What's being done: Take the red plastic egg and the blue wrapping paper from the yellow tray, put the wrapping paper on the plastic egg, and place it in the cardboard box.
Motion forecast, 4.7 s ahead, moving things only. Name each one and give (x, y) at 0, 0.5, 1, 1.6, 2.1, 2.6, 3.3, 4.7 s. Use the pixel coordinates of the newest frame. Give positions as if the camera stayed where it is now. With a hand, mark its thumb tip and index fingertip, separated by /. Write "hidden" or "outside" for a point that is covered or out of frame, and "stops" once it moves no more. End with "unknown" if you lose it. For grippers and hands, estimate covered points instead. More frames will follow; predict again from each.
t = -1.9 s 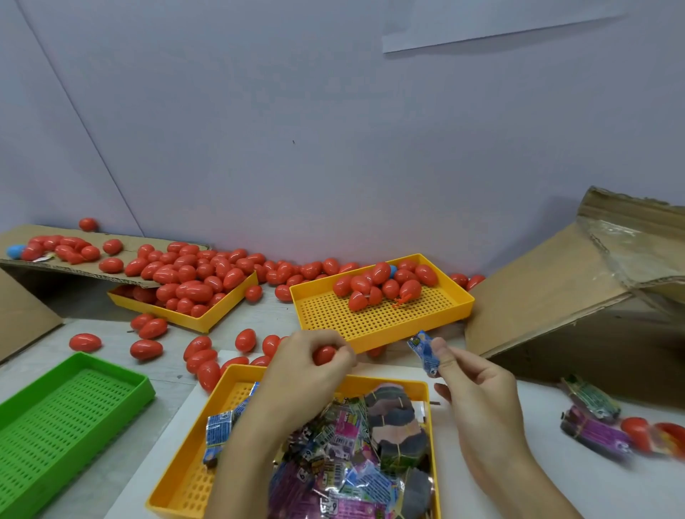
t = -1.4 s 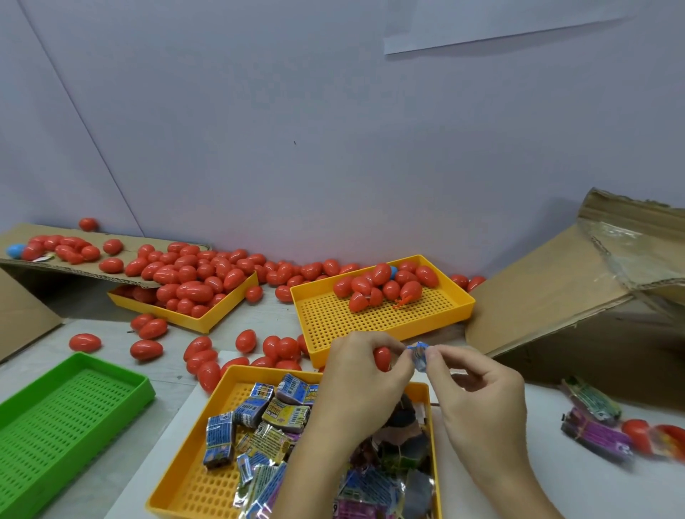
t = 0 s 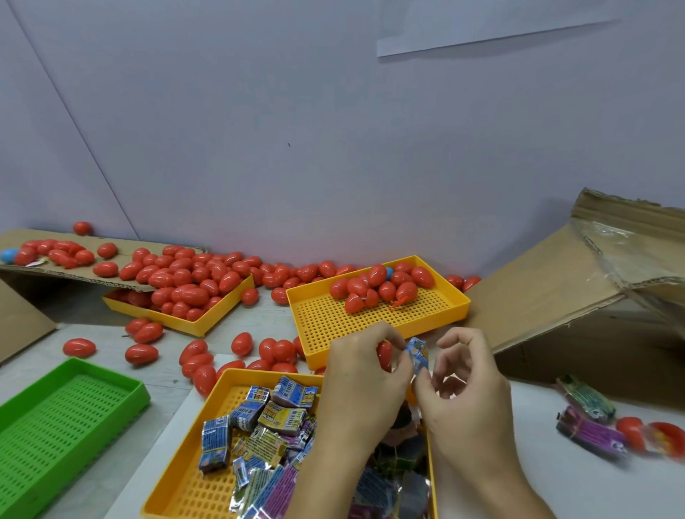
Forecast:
red plastic egg: (385, 353) (390, 355) (386, 358) (380, 355) (368, 347) (369, 347) (401, 344) (414, 357)
blue wrapping sleeve: (417, 355) (444, 351) (437, 356) (422, 353) (410, 354) (424, 352) (442, 344) (430, 347)
left hand: (409, 348)/(410, 349) (437, 350)/(421, 349) (429, 353)/(432, 349) (425, 345)/(421, 362) (411, 326)/(408, 361) (399, 324)/(402, 336) (403, 337)/(410, 328) (422, 349)/(414, 346)
right hand: (411, 370)/(430, 353) (430, 358)/(448, 346) (431, 355)/(442, 341) (410, 363)/(432, 341) (407, 360)/(408, 356) (427, 349)/(424, 351) (448, 340)/(444, 331) (441, 346)/(436, 332)

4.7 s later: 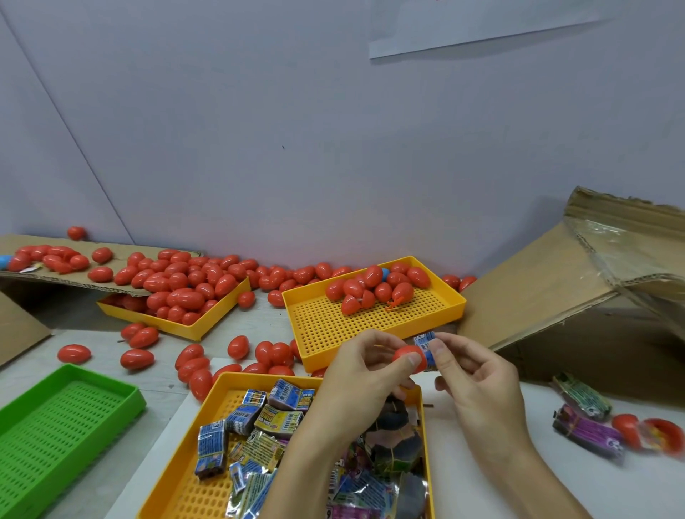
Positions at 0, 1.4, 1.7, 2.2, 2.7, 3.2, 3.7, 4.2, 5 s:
red plastic egg: (410, 357) (408, 358) (407, 353) (414, 356) (417, 347) (407, 348) (419, 341) (413, 344) (410, 351)
blue wrapping sleeve: (426, 348) (423, 349) (424, 345) (417, 344) (413, 344) (403, 347) (413, 347) (407, 352) (410, 356)
left hand: (418, 350)/(410, 347) (426, 357)/(424, 340) (420, 345)/(418, 342) (408, 335)/(409, 336) (420, 337)/(431, 352) (424, 343)/(434, 358) (420, 344)/(437, 359) (417, 342)/(432, 350) (404, 326)/(428, 340)
right hand: (436, 346)/(432, 333) (429, 355)/(412, 346) (428, 360)/(416, 337) (392, 374)/(414, 332) (399, 369)/(419, 329) (403, 374)/(413, 328) (406, 368)/(422, 326) (401, 379)/(410, 330) (394, 378)/(407, 332)

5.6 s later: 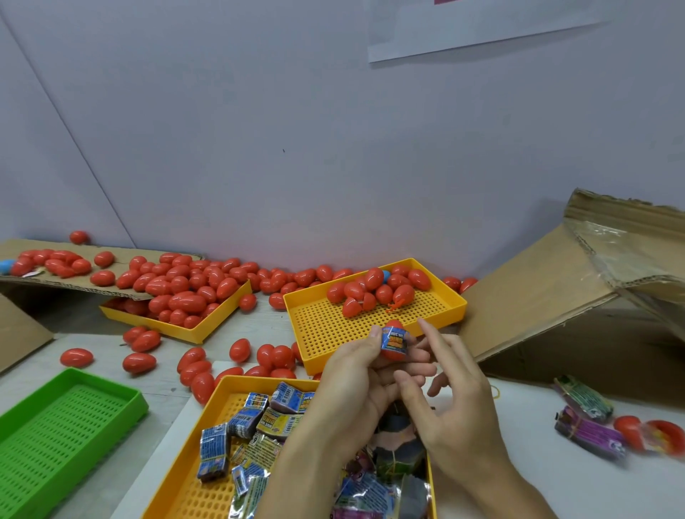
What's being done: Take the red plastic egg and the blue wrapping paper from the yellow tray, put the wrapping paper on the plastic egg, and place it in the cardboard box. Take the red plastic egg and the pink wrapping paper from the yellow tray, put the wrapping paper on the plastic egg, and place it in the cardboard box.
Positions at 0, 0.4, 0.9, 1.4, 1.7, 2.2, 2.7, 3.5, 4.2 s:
red plastic egg: (394, 337) (389, 331) (384, 323) (369, 322) (393, 315) (622, 232) hidden hidden hidden
blue wrapping sleeve: (394, 341) (390, 337) (378, 330) (369, 321) (390, 314) hidden hidden hidden hidden
red plastic egg: (354, 291) (354, 291) (354, 291) (354, 291) (354, 291) (354, 291) (354, 291) (360, 289) (413, 352)
left hand: (380, 324)/(419, 345) (379, 322)/(407, 331) (402, 331)/(380, 313) (359, 306)/(376, 317) (416, 308)/(411, 297) (657, 239)/(591, 197) (448, 291)/(453, 312) (340, 290)/(350, 287) (434, 357)/(416, 369)
right hand: (393, 371)/(413, 313) (401, 371)/(410, 318) (405, 368)/(415, 318) (416, 363)/(418, 319) (429, 343)/(427, 317) unknown

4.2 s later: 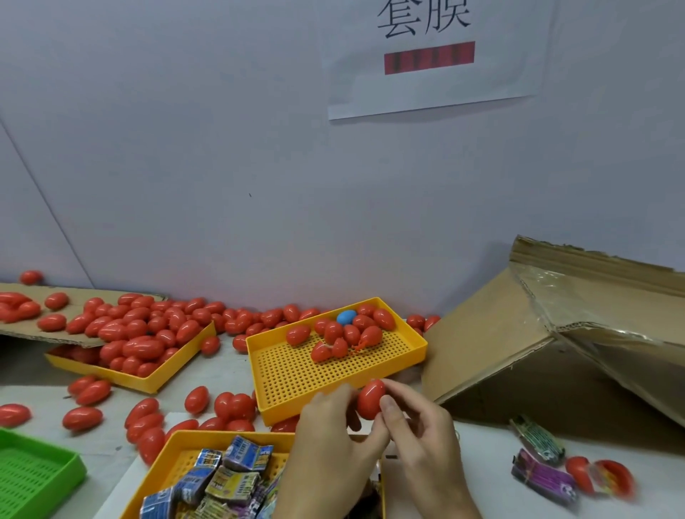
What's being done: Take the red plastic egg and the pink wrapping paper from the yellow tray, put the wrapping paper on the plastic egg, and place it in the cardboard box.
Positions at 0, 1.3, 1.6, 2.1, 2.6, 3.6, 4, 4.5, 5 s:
red plastic egg: (370, 399) (349, 378) (346, 395) (377, 400) (355, 375) (251, 387) (258, 388) (292, 411) (300, 415)
pink wrapping sleeve: hidden hidden hidden hidden hidden (285, 516) (287, 509) (335, 411) (331, 408)
left hand: (390, 403)/(374, 417) (347, 376)/(364, 365) (376, 398)/(350, 381) (391, 412)/(370, 374) (349, 380)/(351, 363) (267, 371)/(265, 373) (276, 373)/(269, 373) (334, 401)/(332, 406) (333, 411)/(332, 417)
right hand: (381, 400)/(371, 381) (395, 394)/(374, 393) (380, 396)/(368, 388) (386, 395)/(373, 383) (393, 394)/(377, 379) (273, 483)/(291, 476) (272, 490)/(285, 495) (342, 408)/(330, 414) (339, 403)/(326, 401)

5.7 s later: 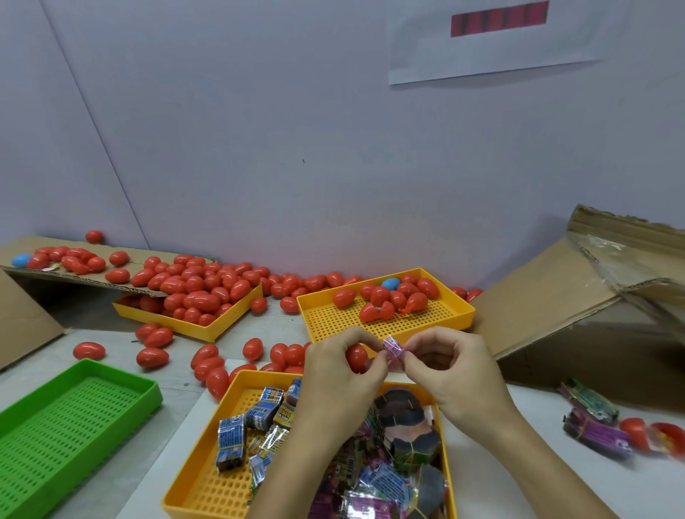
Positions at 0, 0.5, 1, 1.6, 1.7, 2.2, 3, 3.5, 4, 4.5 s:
red plastic egg: (358, 357) (356, 358) (353, 353) (349, 353) (346, 352) (349, 354) (365, 352) (378, 346) (387, 349) (391, 353)
pink wrapping sleeve: (394, 352) (398, 351) (397, 352) (393, 351) (387, 350) (388, 352) (420, 332) (418, 336) (422, 336) (419, 347)
left hand: (390, 350)/(391, 353) (399, 353)/(397, 366) (392, 342)/(393, 356) (384, 336)/(388, 349) (377, 332)/(382, 344) (381, 331)/(382, 344) (374, 350)/(376, 349) (399, 349)/(398, 332) (407, 354)/(405, 335) (414, 366)/(410, 338)
right hand: (401, 354)/(398, 353) (403, 343)/(403, 339) (404, 344)/(404, 343) (400, 341)/(405, 336) (403, 338)/(404, 336) (403, 329)/(390, 343) (427, 327)/(421, 333) (422, 329)/(414, 338) (429, 328)/(411, 335) (424, 335)/(410, 353)

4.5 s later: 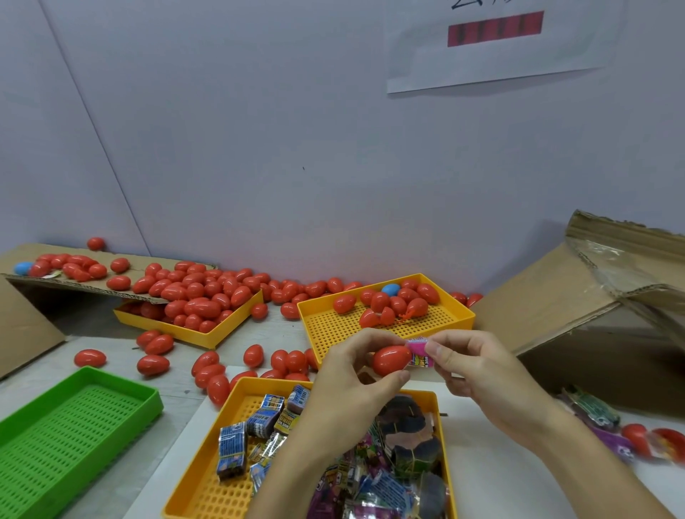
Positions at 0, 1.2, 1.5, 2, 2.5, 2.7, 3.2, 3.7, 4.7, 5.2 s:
red plastic egg: (392, 360) (400, 356) (396, 357) (397, 359) (399, 360) (400, 361) (401, 363) (398, 354) (392, 343) (391, 351)
pink wrapping sleeve: (420, 353) (416, 347) (412, 350) (412, 349) (414, 344) (415, 345) (414, 352) (407, 340) (392, 333) (393, 342)
left hand: (414, 373)/(411, 344) (409, 357)/(399, 340) (411, 364)/(393, 335) (412, 372)/(396, 341) (415, 373)/(396, 342) (414, 374)/(395, 343) (414, 380)/(400, 343) (415, 362)/(404, 333) (389, 335)/(397, 338) (387, 327)/(417, 357)
right hand: (424, 341)/(411, 360) (418, 337)/(411, 338) (416, 337)/(416, 326) (417, 352)/(407, 327) (416, 355)/(410, 328) (417, 358)/(410, 329) (416, 362)/(408, 329) (411, 350)/(405, 319) (375, 357)/(387, 321) (380, 367)/(382, 325)

